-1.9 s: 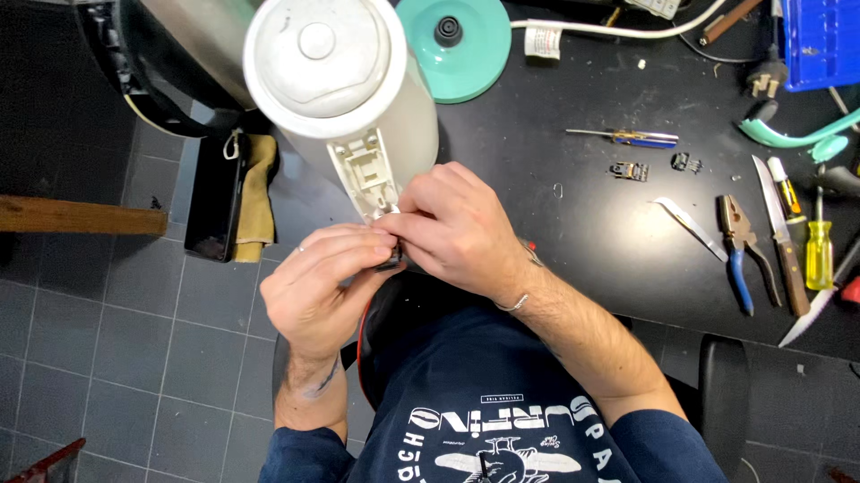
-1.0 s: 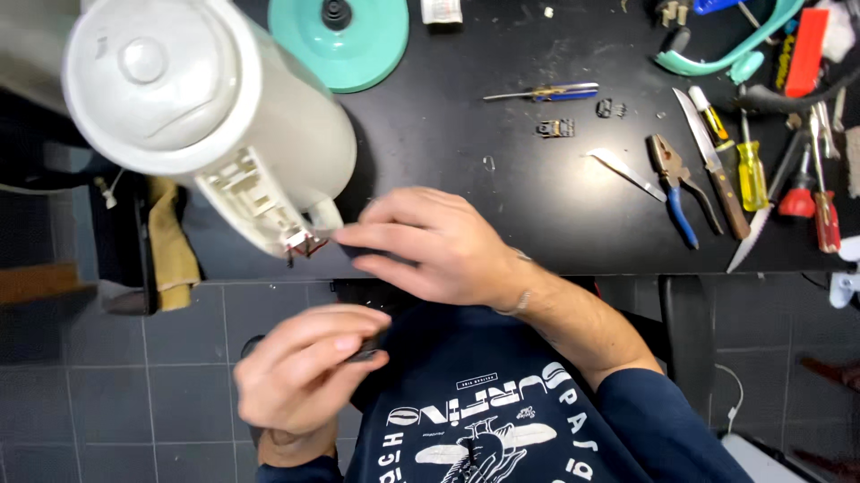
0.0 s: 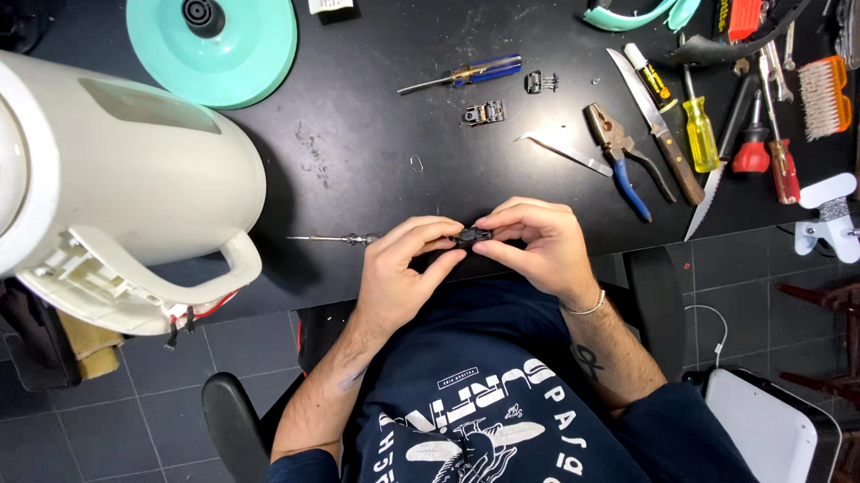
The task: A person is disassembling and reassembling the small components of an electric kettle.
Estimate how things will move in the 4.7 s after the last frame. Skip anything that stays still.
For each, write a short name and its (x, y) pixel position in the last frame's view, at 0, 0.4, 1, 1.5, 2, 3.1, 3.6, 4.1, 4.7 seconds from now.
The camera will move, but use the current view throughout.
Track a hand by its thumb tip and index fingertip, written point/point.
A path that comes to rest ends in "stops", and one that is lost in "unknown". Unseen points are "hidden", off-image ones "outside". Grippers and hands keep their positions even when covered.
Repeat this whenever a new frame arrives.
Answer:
black kettle switch body with metal contacts: (470, 236) (487, 213) (484, 224) (459, 233) (450, 230) (450, 228) (463, 221) (473, 219) (466, 217)
clear tester screwdriver with red cap: (352, 239) (313, 244) (326, 210) stops
left hand: (464, 248)/(460, 224) (402, 235)/(403, 218) (433, 231)/(428, 206) (444, 234)/(442, 228) (438, 234)/(437, 231) (439, 234)/(438, 231) (454, 232)/(443, 206) (467, 232)/(467, 212) (458, 232)/(464, 202)
right hand: (478, 243)/(480, 222) (495, 222)/(491, 210) (488, 229)/(489, 204) (467, 240)/(464, 217) (457, 235)/(454, 221) (457, 235)/(453, 213) (473, 228)/(479, 203) (475, 226)/(482, 194) (468, 226)/(467, 204)

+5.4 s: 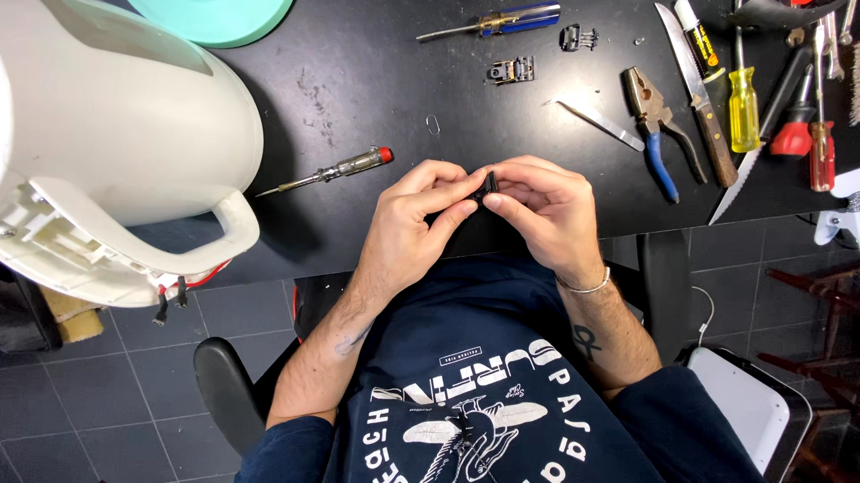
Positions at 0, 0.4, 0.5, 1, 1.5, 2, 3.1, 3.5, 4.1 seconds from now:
black kettle switch body with metal contacts: (485, 186) (485, 187) (484, 188) (482, 189) (484, 199) (471, 191) (458, 207) (460, 210) (460, 215)
left hand: (475, 202)/(485, 172) (474, 202)/(484, 174) (474, 203)/(484, 170) (472, 198)/(470, 162) (472, 209)/(479, 183) (484, 215)/(466, 170) (471, 215)/(454, 185) (472, 214)/(455, 185) (462, 205)/(440, 182)
right hand: (487, 195)/(485, 175) (485, 198)/(486, 175) (487, 198)/(488, 175) (478, 202)/(491, 178) (505, 193)/(512, 172) (481, 197)/(482, 182) (460, 221)/(456, 192) (462, 218)/(461, 192) (463, 220)/(460, 199)

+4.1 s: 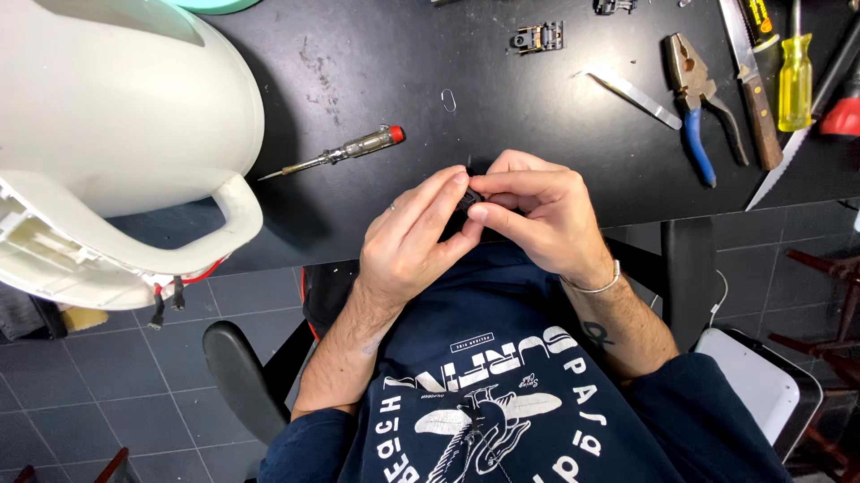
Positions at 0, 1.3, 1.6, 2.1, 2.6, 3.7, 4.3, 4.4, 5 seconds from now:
black kettle switch body with metal contacts: (470, 201) (468, 203) (467, 200) (466, 193) (465, 188) (453, 176) (455, 181) (457, 182) (463, 181)
black plastic switch lever: hidden hidden hidden hidden hidden (545, 132) (579, 133) (581, 133) (600, 134)
left hand: (473, 191)/(450, 167) (470, 194)/(443, 167) (472, 195)/(445, 166) (482, 206)/(455, 166) (483, 201)/(463, 166) (468, 192)/(447, 167) (468, 197)/(445, 187) (467, 197)/(445, 189) (458, 192)/(451, 190)
right hand: (474, 206)/(470, 184) (474, 206)/(466, 185) (474, 206)/(468, 183) (472, 202)/(467, 181) (469, 198)/(470, 172) (540, 147)/(554, 123) (599, 131)/(584, 121) (604, 130)/(586, 123) (626, 126)/(600, 121)

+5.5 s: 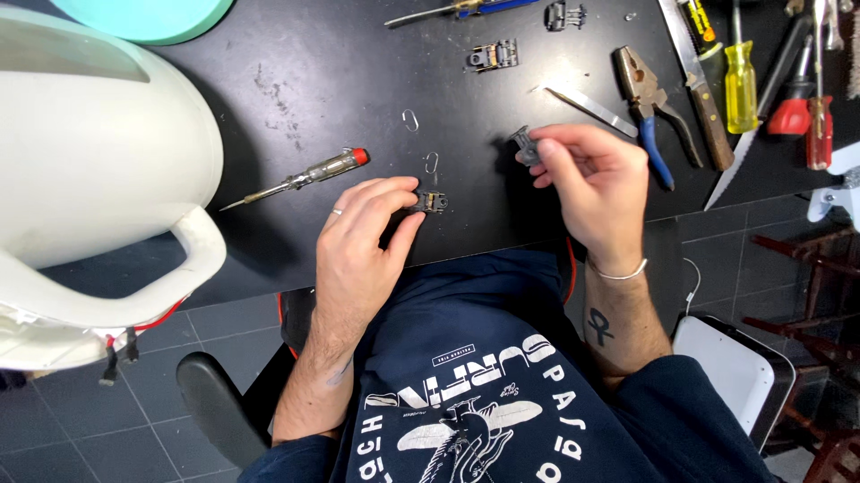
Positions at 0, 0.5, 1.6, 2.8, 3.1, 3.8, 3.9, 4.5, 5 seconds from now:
black kettle switch body with metal contacts: (429, 203) (416, 199) (422, 202) (415, 228) (430, 205) (438, 206) stops
black plastic switch lever: (525, 146) (503, 138) (503, 138) (503, 138) (503, 138) (475, 228) (461, 241) (447, 259) (441, 257)
left hand: (421, 209)/(418, 201) (418, 213)/(405, 176) (420, 208)/(414, 180) (419, 230)/(431, 205) (429, 217)/(429, 202) (451, 230)/(441, 203) (458, 242)/(448, 222) (451, 262)/(430, 247) (450, 261)/(425, 248)
right hand: (549, 137)/(536, 128) (499, 147)/(498, 144) (442, 205)/(442, 190) (431, 220)/(437, 221) (514, 163)/(528, 163) (466, 222)/(468, 203) (463, 238)/(462, 228) (457, 256)/(459, 250) (452, 258)/(458, 254)

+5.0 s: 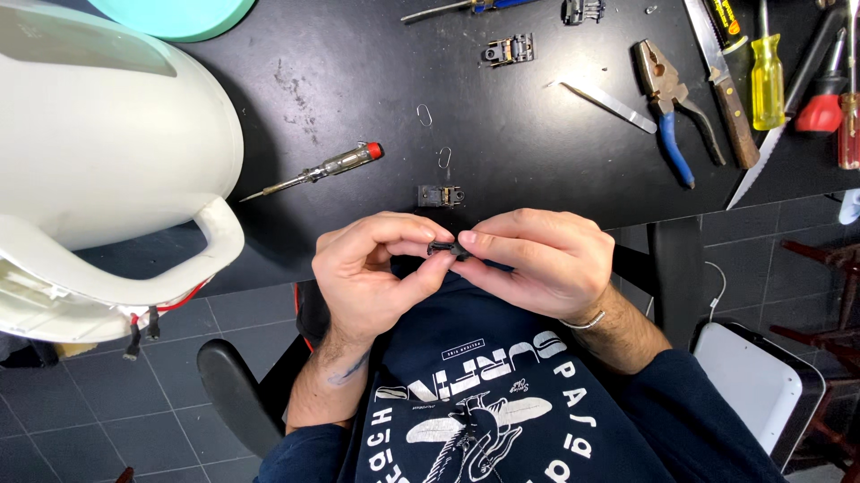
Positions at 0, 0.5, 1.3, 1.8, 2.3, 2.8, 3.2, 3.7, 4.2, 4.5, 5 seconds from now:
black plastic switch lever: (449, 250) (451, 222) (449, 214) (450, 214) (449, 209) (452, 211) (453, 211) (455, 218) (446, 217) stops
left hand: (458, 254)/(433, 240) (458, 238)/(433, 225) (463, 238)/(439, 204) (467, 240)/(447, 202) (462, 231)/(446, 201) (463, 233)/(446, 200) (463, 232)/(449, 202) (466, 243)/(451, 210) (457, 239)/(442, 206) (463, 244)/(445, 200) (458, 241)/(447, 200)
right hand: (460, 250)/(465, 247) (452, 218)/(449, 197) (456, 205)/(454, 205) (458, 205)/(454, 208) (462, 201)/(457, 205) (461, 201)/(456, 208) (464, 197)/(459, 208) (463, 204)/(462, 215) (460, 209)/(454, 207) (460, 209)/(457, 211) (469, 203)/(464, 210)

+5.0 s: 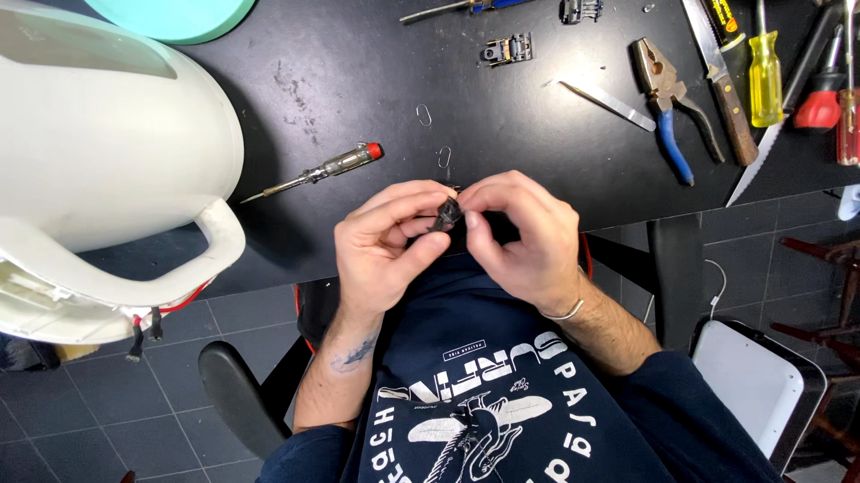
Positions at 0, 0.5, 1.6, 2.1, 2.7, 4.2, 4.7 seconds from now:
black plastic switch lever: (446, 216) (443, 223) (437, 204) (466, 217) (501, 170) (492, 166) (492, 166)
left hand: (459, 238)/(447, 198) (445, 246)/(440, 201) (424, 208)/(433, 184) (449, 222)/(449, 202) (436, 200)/(425, 179) (437, 201)/(429, 173) (442, 210)/(442, 189)
right hand: (469, 200)/(465, 207) (521, 179)/(504, 197) (542, 129)/(541, 139) (467, 234)/(472, 195) (504, 176)/(512, 158) (513, 175)/(530, 159) (475, 208)/(478, 186)

